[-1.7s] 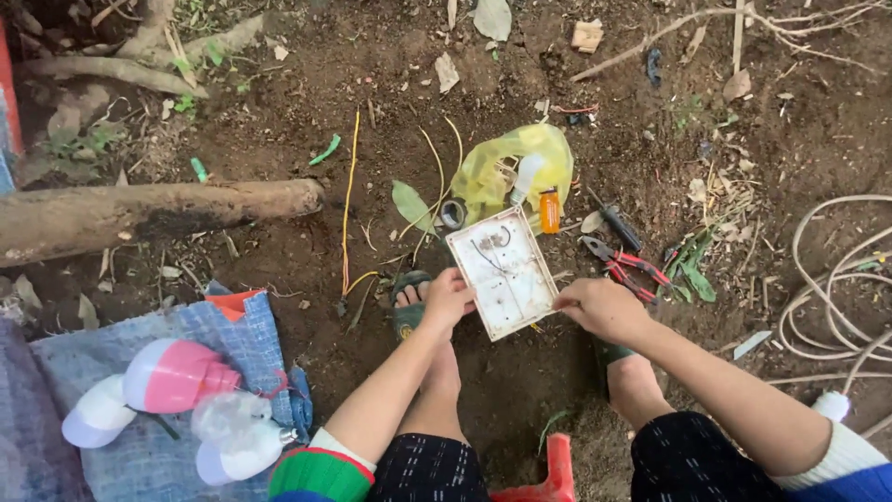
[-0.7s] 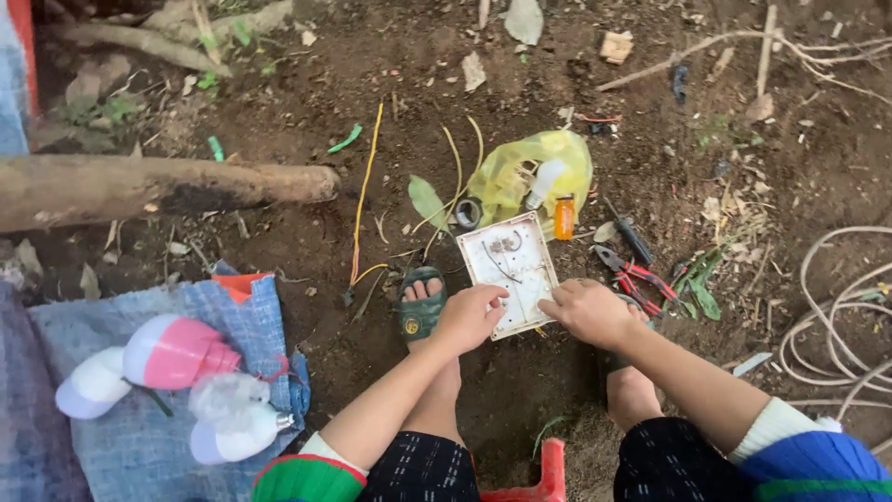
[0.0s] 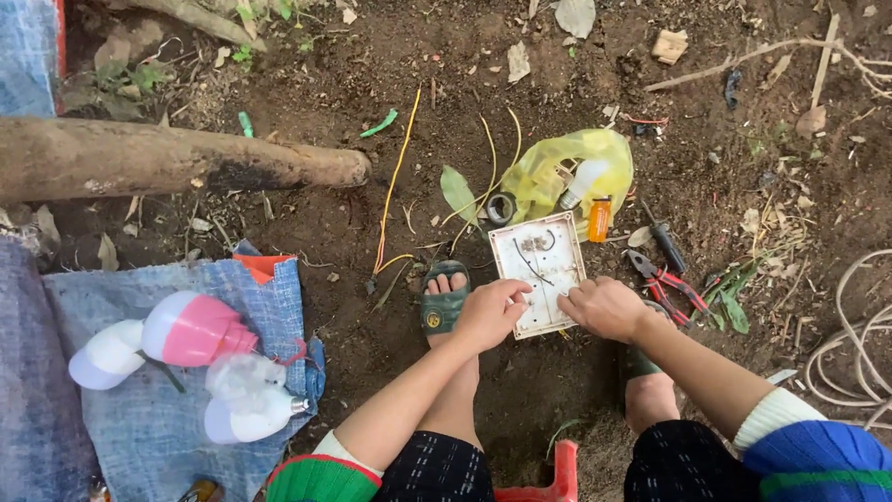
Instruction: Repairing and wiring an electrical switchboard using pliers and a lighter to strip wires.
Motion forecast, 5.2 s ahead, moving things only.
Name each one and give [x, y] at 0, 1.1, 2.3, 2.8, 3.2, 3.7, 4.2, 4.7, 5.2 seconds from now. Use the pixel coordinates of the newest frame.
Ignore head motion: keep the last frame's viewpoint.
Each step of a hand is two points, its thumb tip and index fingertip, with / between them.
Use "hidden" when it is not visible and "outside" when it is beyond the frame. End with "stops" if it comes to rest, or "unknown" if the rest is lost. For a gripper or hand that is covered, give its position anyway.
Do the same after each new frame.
orange lighter: [599, 219] [599, 219] [599, 219] [599, 219] [599, 219] [598, 214] [652, 246] [711, 295] [686, 314]
short white wire: hidden hidden hidden hidden [535, 282] [536, 273] [563, 265] [621, 280] [636, 287]
left hand: [524, 307]/[531, 292] [522, 299]/[530, 285] [519, 298]/[528, 286] [519, 297]/[529, 284] [533, 311]/[548, 286] [539, 280]/[548, 267] [557, 269]/[568, 264] [630, 269]/[634, 267] [632, 299]/[630, 295]
right hand: [575, 309]/[573, 305] [576, 316]/[576, 312] [576, 314]/[567, 306] [570, 316]/[567, 312] [539, 300]/[536, 296] [588, 246]/[589, 227] [650, 262]/[664, 217] [707, 291]/[681, 246] [692, 273]/[649, 303]

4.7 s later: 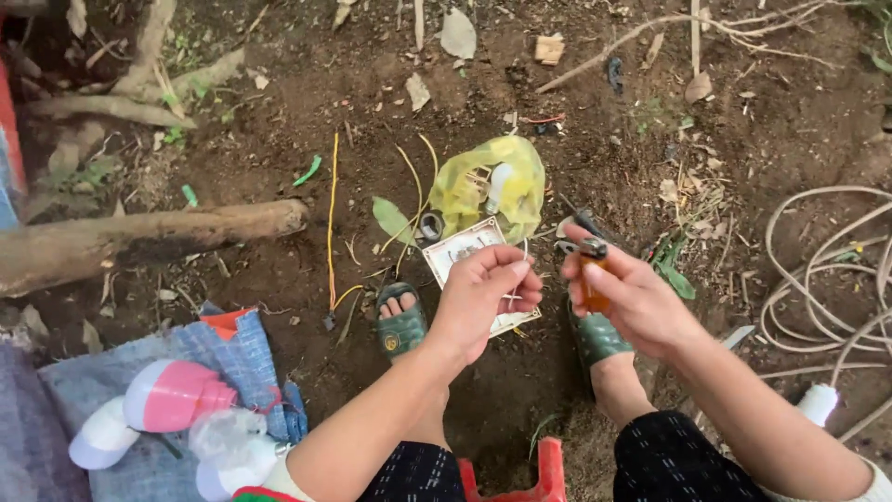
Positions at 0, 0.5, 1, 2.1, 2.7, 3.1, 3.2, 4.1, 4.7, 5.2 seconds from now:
orange lighter: [594, 275] [586, 296] [573, 302] [565, 304] [563, 304] [561, 303] [560, 302] [561, 292] [516, 231] [516, 231]
short white wire: [519, 276] [532, 280] [542, 291] [544, 298] [540, 298] [537, 296] [539, 299] [535, 292] [513, 288] [505, 299]
left hand: [523, 265]/[529, 262] [529, 292]/[529, 289] [533, 301]/[541, 303] [538, 304]/[545, 306] [534, 301]/[541, 309] [527, 300]/[542, 313] [530, 304]/[544, 317] [527, 303]/[530, 311] [504, 290]/[513, 304] [503, 297]/[509, 314]
right hand: [590, 271]/[567, 234] [586, 257]/[558, 291] [572, 275]/[554, 301] [564, 281]/[550, 311] [561, 278]/[550, 316] [557, 279]/[548, 316] [557, 281]/[547, 312] [558, 262]/[544, 297] [527, 279]/[519, 270] [587, 235]/[594, 227]

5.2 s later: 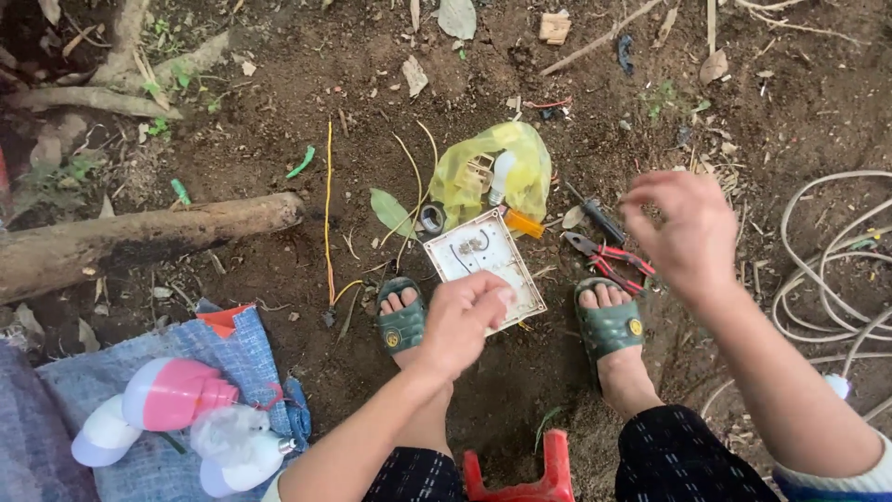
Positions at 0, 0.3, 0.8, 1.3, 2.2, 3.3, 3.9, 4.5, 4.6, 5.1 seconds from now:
short white wire: [511, 294] [518, 288] [530, 287] [535, 290] [536, 292] [517, 283] [527, 299] [527, 306] [535, 298] [521, 299]
left hand: [509, 292]/[516, 310] [510, 285]/[518, 299] [521, 292]/[537, 302] [526, 294]/[540, 308] [527, 296]/[541, 313] [511, 285]/[528, 294] [520, 298]/[535, 308] [520, 298]/[516, 308] [524, 294]/[517, 304] [517, 300]/[514, 297]
right hand: [596, 226]/[604, 216] [613, 212]/[619, 212] [539, 284]/[530, 274] [547, 283]/[533, 283] [544, 289]/[537, 285] [622, 213]/[624, 223] [546, 300]/[530, 289] [532, 306]/[538, 313] [536, 304]/[540, 315] [528, 299]/[531, 287]

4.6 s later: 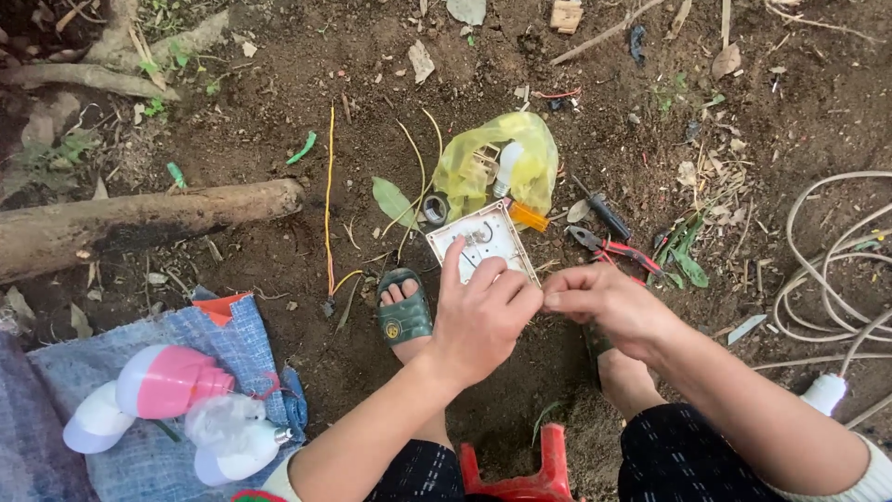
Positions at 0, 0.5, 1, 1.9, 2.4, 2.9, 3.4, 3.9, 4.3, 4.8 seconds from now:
white plastic switchboard: [486, 259] [486, 259] [486, 259] [486, 259] [486, 259] [487, 267] [487, 268] [492, 276] [466, 285] [479, 344]
orange lighter: [527, 216] [527, 216] [527, 216] [527, 216] [527, 216] [527, 216] [527, 216] [527, 216] [527, 216] [483, 240]
yellow plastic bag of electrical parts: [496, 166] [496, 166] [496, 166] [496, 166] [496, 166] [496, 166] [496, 166] [496, 166] [496, 166] [454, 205]
short white wire: [542, 294] [526, 294] [523, 283] [510, 298] [524, 306] [545, 275] [575, 280] [481, 369] stops
left hand: [532, 290]/[524, 300] [523, 296]/[521, 293] [474, 278]/[493, 283] [504, 301]/[503, 305] [503, 285]/[499, 300] [454, 290]/[451, 280] [451, 267]/[430, 245] [461, 269]/[451, 256] [427, 306]/[417, 276] [440, 350]/[449, 333]
right hand: [543, 301]/[547, 311] [536, 295]/[539, 282] [553, 278]/[555, 282] [536, 294]/[532, 298] [534, 303]/[544, 326] [551, 284]/[540, 287] [580, 295]/[573, 286] [576, 259]/[566, 256] [526, 234]/[527, 230] [487, 257]/[502, 230]

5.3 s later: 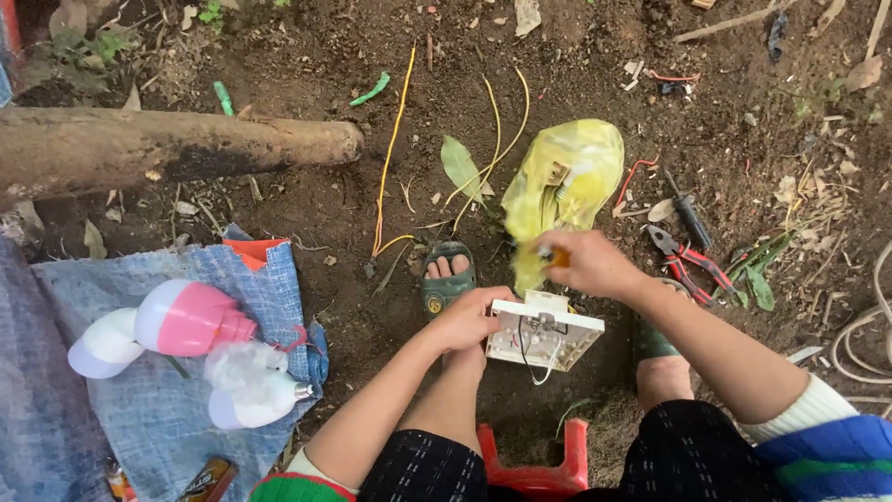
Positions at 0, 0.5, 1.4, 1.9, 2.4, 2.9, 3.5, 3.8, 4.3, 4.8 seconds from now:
white plastic switchboard: [544, 332] [549, 325] [440, 222] [423, 236] [418, 239] [425, 243] [473, 297] [493, 274] stops
orange lighter: [555, 257] [581, 216] [754, 117] [561, 187] [514, 168] [530, 166] [565, 161] [565, 162] hidden hidden
yellow plastic bag of electrical parts: [562, 188] [569, 177] [636, 149] [636, 148] [607, 159] [609, 163] [618, 180] [617, 177] [591, 161] [563, 179]
black electrical tape roll: [551, 193] [551, 193] [551, 193] [544, 190] [497, 174] [503, 174] [541, 169] [540, 173] [588, 162] [672, 151]
left hand: [498, 323]/[516, 313] [497, 331]/[513, 317] [411, 260]/[404, 239] [394, 278]/[381, 254] [386, 288]/[371, 260] [390, 289]/[373, 256] [431, 310]/[381, 261] [471, 274]/[486, 244] [512, 235]/[528, 198] [532, 223]/[515, 219]
right hand: [550, 273]/[541, 246] [571, 239]/[562, 217] [724, 133]/[736, 120] [559, 195]/[562, 188] [534, 187]/[543, 172] [534, 169]/[529, 152] [551, 170]/[551, 174] [551, 178]/[549, 178] [576, 163]/[578, 172] [655, 147]/[653, 148]

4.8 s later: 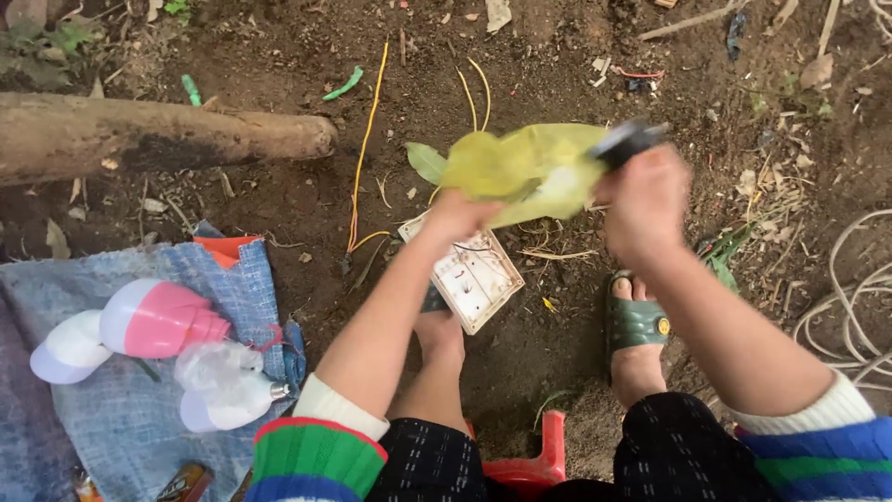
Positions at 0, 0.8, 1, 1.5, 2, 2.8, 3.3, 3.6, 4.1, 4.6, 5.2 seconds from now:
white plastic switchboard: [466, 269] [466, 269] [466, 269] [466, 269] [463, 260] [481, 305] [518, 322] [552, 376] outside outside outside
orange lighter: hidden hidden hidden [606, 189] [618, 230] [591, 294] [668, 342] [728, 389] outside outside outside
yellow plastic bag of electrical parts: [532, 174] [505, 161] [510, 166] [548, 166] [538, 154] [538, 154] [538, 154] [538, 154] [538, 154] hidden hidden
black electrical tape roll: [626, 142] [513, 162] [513, 162] [513, 162] [513, 162] [513, 162] hidden hidden hidden hidden hidden
left hand: [505, 218]/[489, 215] [468, 179]/[477, 131] [467, 175]/[463, 141] [516, 196]/[522, 138] [419, 256]/[424, 239] [434, 297]/[421, 265] [455, 331]/[423, 271] [464, 392]/[420, 306] outside/[420, 401] outside/[482, 456] outside/[465, 481]
right hand: [618, 142]/[616, 142] [536, 200]/[557, 202] [559, 207]/[586, 196] [598, 209]/[617, 175] [593, 248]/[584, 225] [568, 308]/[570, 303] [634, 345]/[633, 326] [688, 392]/[693, 364] outside outside outside

